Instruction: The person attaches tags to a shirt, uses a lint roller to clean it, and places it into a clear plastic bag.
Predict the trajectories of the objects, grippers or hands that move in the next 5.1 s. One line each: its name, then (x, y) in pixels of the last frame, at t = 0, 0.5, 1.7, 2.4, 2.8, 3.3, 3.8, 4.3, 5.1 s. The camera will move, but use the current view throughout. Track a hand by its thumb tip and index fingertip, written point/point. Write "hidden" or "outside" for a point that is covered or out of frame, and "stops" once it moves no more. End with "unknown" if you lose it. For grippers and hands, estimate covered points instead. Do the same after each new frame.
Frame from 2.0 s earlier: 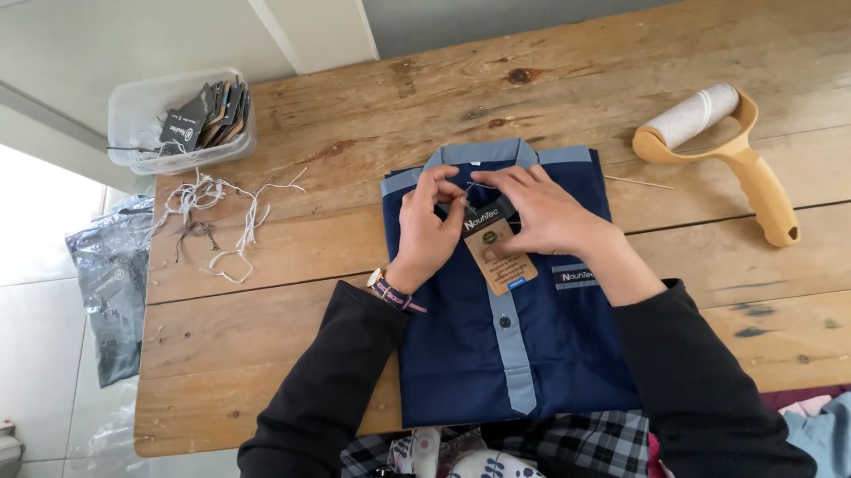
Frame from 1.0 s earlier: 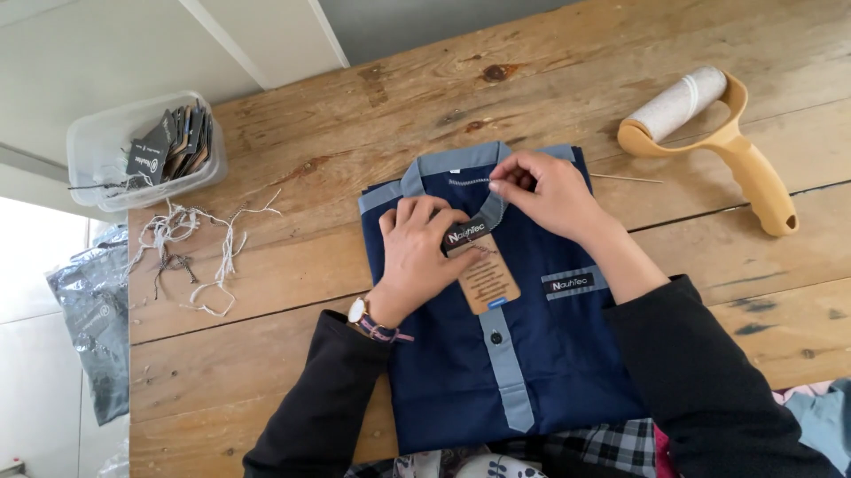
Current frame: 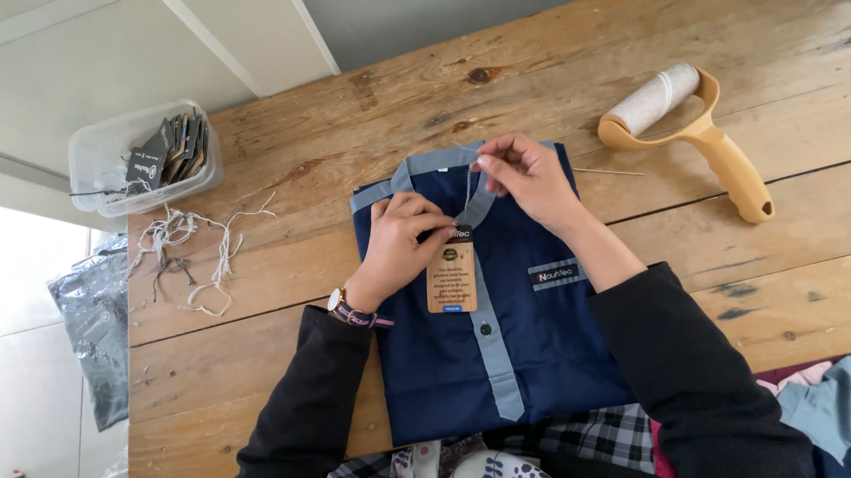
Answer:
brown and black hang tag with string: (451, 271) (453, 263) (451, 261) (451, 261) (451, 261) (450, 259) (448, 263) (458, 262) (475, 256)
left hand: (452, 229)/(453, 226) (439, 207)/(456, 213) (451, 204)/(456, 199) (419, 192)/(434, 192) (422, 193)/(434, 192) (434, 203)/(430, 186) (445, 219)/(447, 224) (451, 224)/(444, 229) (432, 219)/(434, 208)
right hand: (482, 161)/(481, 155) (469, 171)/(467, 166) (455, 201)/(451, 196) (457, 205)/(445, 206) (456, 202)/(452, 205) (449, 198)/(459, 203) (459, 213)/(460, 217) (456, 213)/(460, 214) (457, 207)/(456, 209)

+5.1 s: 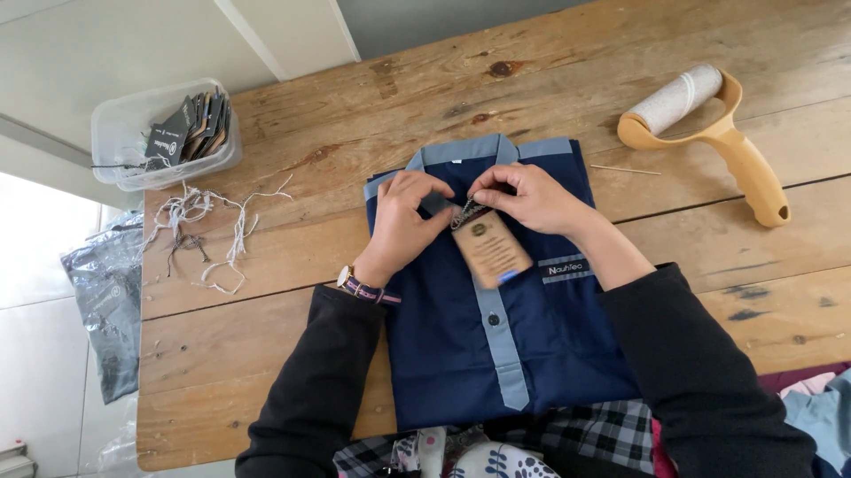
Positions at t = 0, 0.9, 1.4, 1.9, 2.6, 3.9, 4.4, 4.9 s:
brown and black hang tag with string: (489, 246) (474, 250) stops
left hand: (448, 208)/(451, 197) (458, 200)/(454, 198) (463, 193)/(461, 190) (465, 197)/(464, 188) (469, 206)/(467, 193) (459, 195)/(459, 197) (459, 198)/(458, 198) (460, 205)/(457, 201)
right hand: (474, 197)/(472, 198) (474, 201)/(472, 187) (471, 195)/(471, 180) (474, 197)/(474, 172) (460, 197)/(455, 182) (478, 183)/(478, 181) (473, 212)/(483, 210) (476, 206)/(474, 194)

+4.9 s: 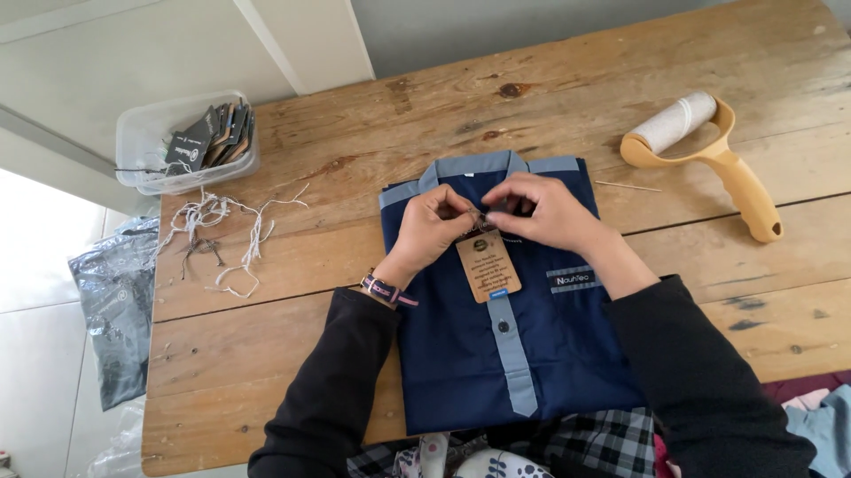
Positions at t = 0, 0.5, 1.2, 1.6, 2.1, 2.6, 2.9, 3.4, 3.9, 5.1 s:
brown and black hang tag with string: (487, 262) (469, 264) stops
left hand: (473, 216)/(470, 212) (473, 211)/(471, 213) (475, 204)/(476, 216) (472, 203)/(475, 211) (472, 206)/(471, 212) (468, 216)/(463, 216) (465, 219)/(463, 218) (454, 220)/(459, 194) (475, 223)/(473, 203) (479, 220)/(475, 194)

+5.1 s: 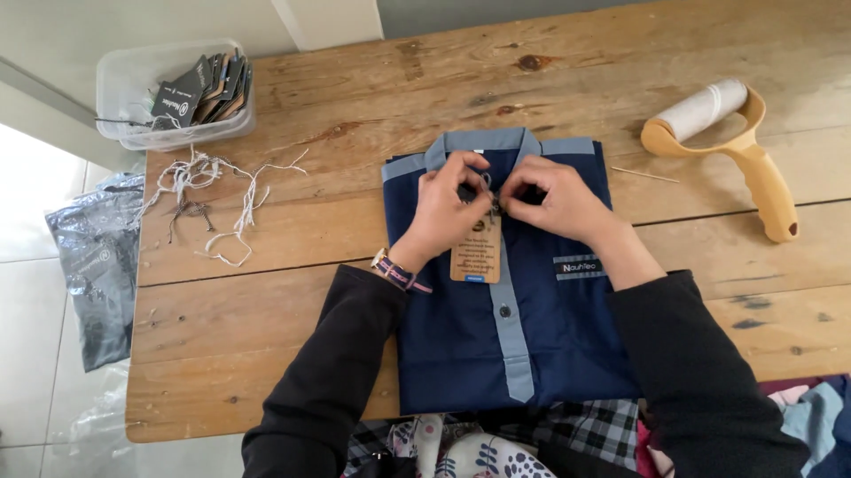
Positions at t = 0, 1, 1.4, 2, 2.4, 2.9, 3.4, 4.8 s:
folded navy shirt with light blue collar: (504, 272) (504, 272) (504, 272) (504, 272) (504, 272) (495, 277) (515, 235) (483, 253)
brown and black hang tag with string: (476, 244) (476, 242) (476, 244) (474, 244) (489, 238) (533, 212) stops
left hand: (486, 199)/(484, 170) (475, 201)/(469, 158) (488, 199)/(479, 159) (486, 201)/(483, 167) (489, 199)/(470, 149) (489, 373)/(480, 296) (554, 439)/(538, 355) (430, 433)/(426, 407)
right hand: (499, 200)/(506, 198) (487, 190)/(487, 179) (488, 189)/(487, 171) (492, 178)/(491, 176) (504, 169)/(503, 151) (543, 375)/(536, 308) (656, 200)/(658, 167) (336, 255)/(317, 215)

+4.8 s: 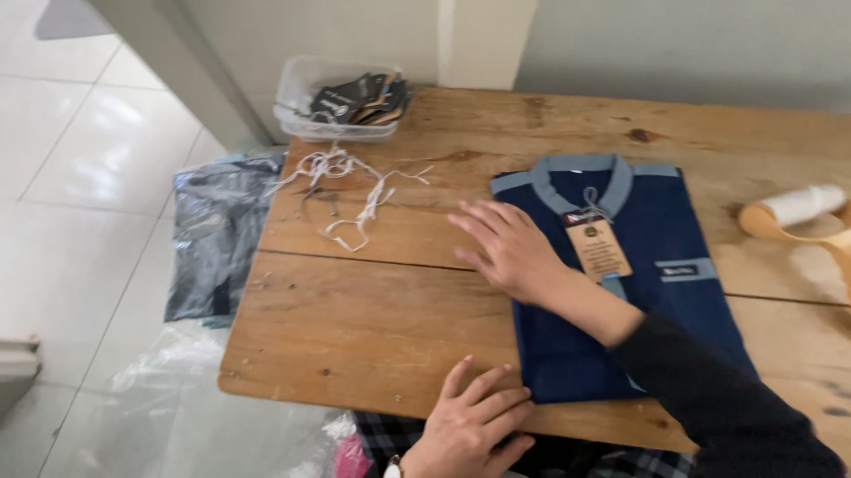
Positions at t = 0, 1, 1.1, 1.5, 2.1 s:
folded navy shirt with light blue collar: (614, 276) (698, 309) (688, 307) (688, 305) (649, 282)
lint roller with yellow handle: (818, 239) (818, 239) (826, 234) outside outside
left hand: (535, 435)/(531, 409) (660, 387)/(664, 316) (652, 366)/(656, 295) (651, 363)/(652, 284) (589, 282)/(568, 221)
right hand: (459, 254)/(450, 217) (783, 350)/(793, 302) (825, 319)/(837, 280) (832, 301)/outside (648, 213)/(643, 180)

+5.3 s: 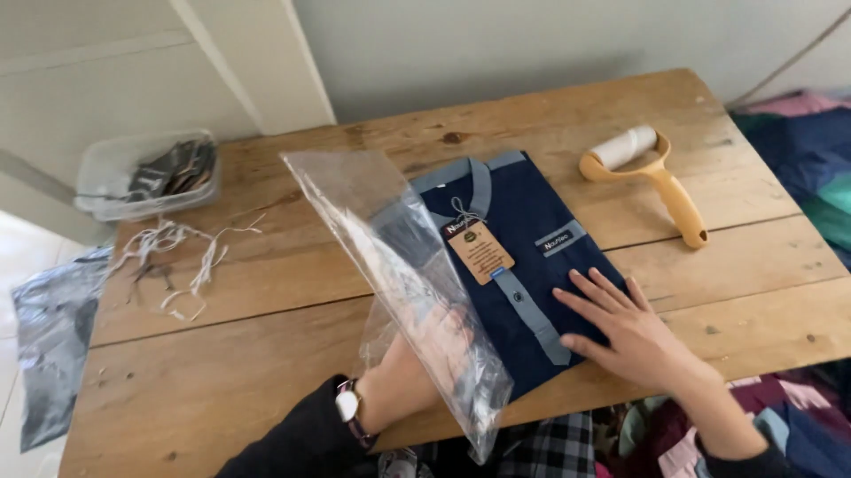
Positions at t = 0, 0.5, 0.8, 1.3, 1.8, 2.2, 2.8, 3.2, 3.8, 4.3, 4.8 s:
folded navy shirt with light blue collar: (499, 272) (502, 279) (497, 273) (530, 240) (618, 213) (458, 287) (400, 300) (407, 295) (436, 289) (462, 273) (443, 269)
clear plastic bag: (399, 285) (462, 272) (454, 291) (424, 296) (410, 302) (410, 302) (410, 302) (410, 302) (428, 298) (427, 316) (416, 302)
left hand: (470, 349)/(477, 336) (432, 381)/(440, 320) (428, 417)/(426, 359) (434, 456)/(416, 395) (437, 226)/(463, 228) (365, 240)/(426, 232) (321, 282)/(320, 257) (338, 291)/(292, 253) (359, 305)/(353, 261) (414, 357)/(400, 297) (413, 335)/(370, 266)
right hand: (564, 339)/(552, 287) (506, 199)/(518, 178) (489, 178)/(513, 139) (562, 129)/(585, 123) (695, 161)/(714, 137) (623, 477)/(546, 433) (484, 297)/(486, 269) (479, 292)/(491, 249) (483, 271)/(502, 214) (498, 237)/(509, 210) (471, 317)/(449, 279)

